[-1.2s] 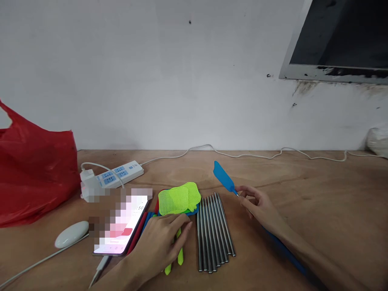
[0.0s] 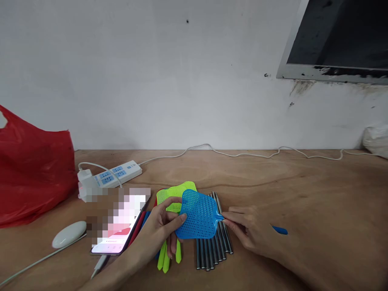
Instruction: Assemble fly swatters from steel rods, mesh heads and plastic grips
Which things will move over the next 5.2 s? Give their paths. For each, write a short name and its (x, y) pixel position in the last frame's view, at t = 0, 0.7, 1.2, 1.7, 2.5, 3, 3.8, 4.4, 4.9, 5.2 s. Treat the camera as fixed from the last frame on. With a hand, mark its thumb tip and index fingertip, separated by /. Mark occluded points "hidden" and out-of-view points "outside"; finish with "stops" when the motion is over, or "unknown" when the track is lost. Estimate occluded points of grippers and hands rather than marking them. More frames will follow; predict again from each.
blue mesh swatter head: (199, 215) (197, 209) (190, 204) (195, 216) (203, 205) (190, 198) (181, 198) stops
blue plastic grip: (276, 230) hidden hidden (261, 242) (237, 254) (237, 254) (237, 254) (236, 253) (236, 250) (247, 252)
steel rod: (226, 218) (230, 210) (233, 204) (234, 205) (226, 222) (226, 222) (226, 222) (227, 220) (232, 219) (234, 217)
left hand: (190, 213)/(185, 204) (185, 206)/(184, 194) (178, 197)/(180, 192) (183, 204)/(186, 203) (183, 203)/(186, 197) (181, 206)/(186, 201) (176, 204)/(174, 202) (180, 210)/(184, 209) (182, 211)/(184, 215) (188, 228)/(183, 238)
right hand: (225, 221)/(226, 233) (218, 222)/(226, 241) (229, 202)/(228, 211) (233, 205)/(229, 191) (226, 209)/(217, 207) (226, 210)/(214, 201) (228, 202)/(226, 208) (229, 219)/(235, 223) (233, 218)/(239, 225) (236, 217)/(242, 222)

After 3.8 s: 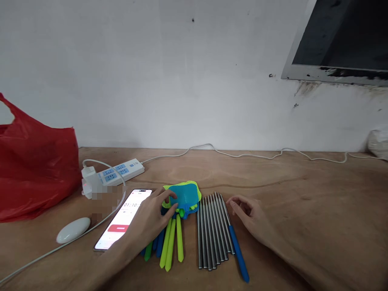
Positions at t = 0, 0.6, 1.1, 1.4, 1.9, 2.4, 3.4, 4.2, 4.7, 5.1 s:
blue plastic grip: (239, 253) (239, 253) (239, 250) (250, 252) (229, 224) (203, 225) (199, 228) (194, 214) (187, 217) (185, 229)
steel rod: (229, 220) (230, 220) (234, 218) (237, 217) (243, 198) (230, 211) (230, 213) (258, 191) (241, 208) (240, 209)
left hand: (178, 202)/(177, 201) (183, 208)/(187, 208) (185, 210)/(187, 213) (191, 227)/(186, 236) (191, 231)/(185, 243) (196, 237)/(189, 235) (195, 234)/(188, 239) (186, 218)/(183, 235) (192, 220)/(177, 237) (192, 220)/(193, 216)
right hand: (231, 201)/(228, 208) (231, 218)/(237, 223) (235, 217)/(241, 225) (238, 217)/(244, 222) (236, 199)/(237, 202) (229, 208)/(220, 214) (227, 213)/(220, 213) (260, 183)/(260, 189) (240, 191)/(239, 203) (237, 193)/(238, 205)

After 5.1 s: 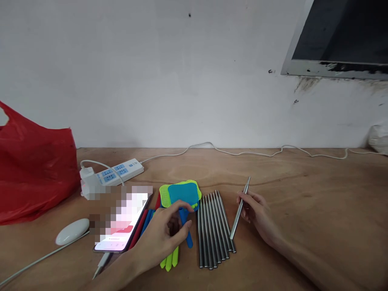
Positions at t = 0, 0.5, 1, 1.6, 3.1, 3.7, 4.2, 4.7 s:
blue plastic grip: (186, 229) (185, 233) (190, 239) (183, 245) (187, 246) stops
steel rod: (241, 208) (239, 210) (240, 211) (242, 213) (217, 216) (221, 209) (212, 202) (210, 204)
left hand: (192, 220)/(193, 216) (191, 229)/(193, 212) (192, 239)/(199, 237) (192, 229)/(186, 239) (195, 228)/(189, 241) (194, 226)/(190, 242) (189, 219)/(185, 232) (189, 223)/(186, 234)
right hand: (237, 191)/(239, 203) (235, 194)/(237, 207) (236, 193)/(238, 207) (239, 191)/(239, 207) (227, 207)/(229, 211) (245, 189)/(245, 190) (242, 188)/(239, 187) (240, 194)/(228, 187)

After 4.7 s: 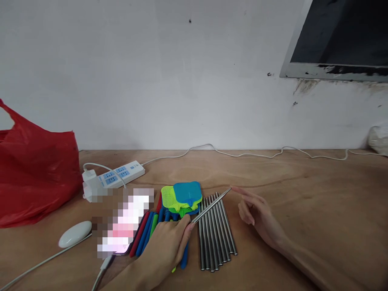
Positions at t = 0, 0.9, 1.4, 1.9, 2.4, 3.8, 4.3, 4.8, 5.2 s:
steel rod: (211, 206) (213, 208) (242, 220) (241, 217) (232, 222) stops
steel rod: (201, 236) (201, 236) (201, 236) (201, 236) (201, 236) (196, 254) (196, 249) (204, 257) (199, 255)
left hand: (191, 225)/(188, 236) (194, 226)/(192, 234) (198, 233)/(193, 245) (198, 232)/(190, 247) (192, 224)/(193, 232) (203, 258)/(201, 257) (194, 266)/(192, 265) (201, 256)/(197, 258) (200, 259)/(197, 257)
right hand: (241, 196)/(229, 189) (236, 199)/(230, 189) (243, 190)/(240, 198) (232, 204)/(234, 186) (234, 204)/(232, 205) (232, 206)/(231, 212) (232, 205)/(231, 210) (231, 204)/(231, 211) (229, 207)/(229, 213)

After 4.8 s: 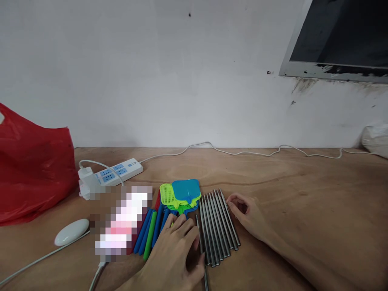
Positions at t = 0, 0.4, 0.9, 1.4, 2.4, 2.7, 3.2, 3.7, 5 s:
blue plastic grip: (187, 244) (187, 244) (187, 244) (187, 244) (193, 242) (193, 238) (195, 236) (195, 239) (272, 249)
steel rod: (202, 253) (197, 251) (195, 237) (206, 242) (223, 206) (224, 206) (227, 211) (223, 217) (251, 204)
left hand: (200, 252)/(195, 254) (199, 255)/(195, 253) (192, 247)/(188, 255) (206, 248)/(201, 258) (193, 242)/(188, 248) (192, 238)/(189, 245) (198, 237)/(198, 239) (200, 240)/(198, 245) (186, 219)/(193, 202)
right hand: (229, 202)/(228, 208) (227, 204)/(227, 210) (227, 204)/(227, 210) (223, 214)/(212, 218) (243, 187)/(239, 194) (242, 187)/(237, 195) (245, 187)/(242, 197) (235, 199)/(229, 209) (242, 184)/(247, 207)

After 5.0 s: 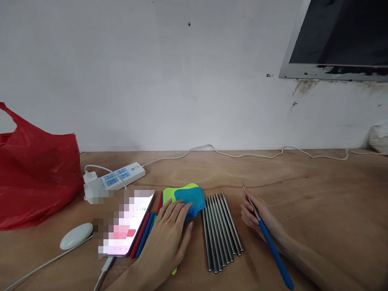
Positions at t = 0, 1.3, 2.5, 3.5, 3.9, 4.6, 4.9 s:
blue mesh swatter head: (190, 200) (192, 214) (192, 214) (222, 170) (256, 186) (257, 188) (251, 200)
blue plastic grip: (276, 255) (280, 260) hidden (271, 260) (206, 247) (197, 252) (191, 278)
steel rod: (253, 208) (236, 229) hidden (247, 214) (229, 216) (222, 223) (218, 237)
left hand: (189, 223)/(195, 206) (186, 227)/(202, 222) (180, 204)/(177, 187) (174, 200)/(176, 195) (206, 233)/(206, 240) (214, 246)/(208, 251) (217, 246)/(209, 255)
right hand: (245, 187)/(250, 210) (227, 224)/(220, 240) unknown

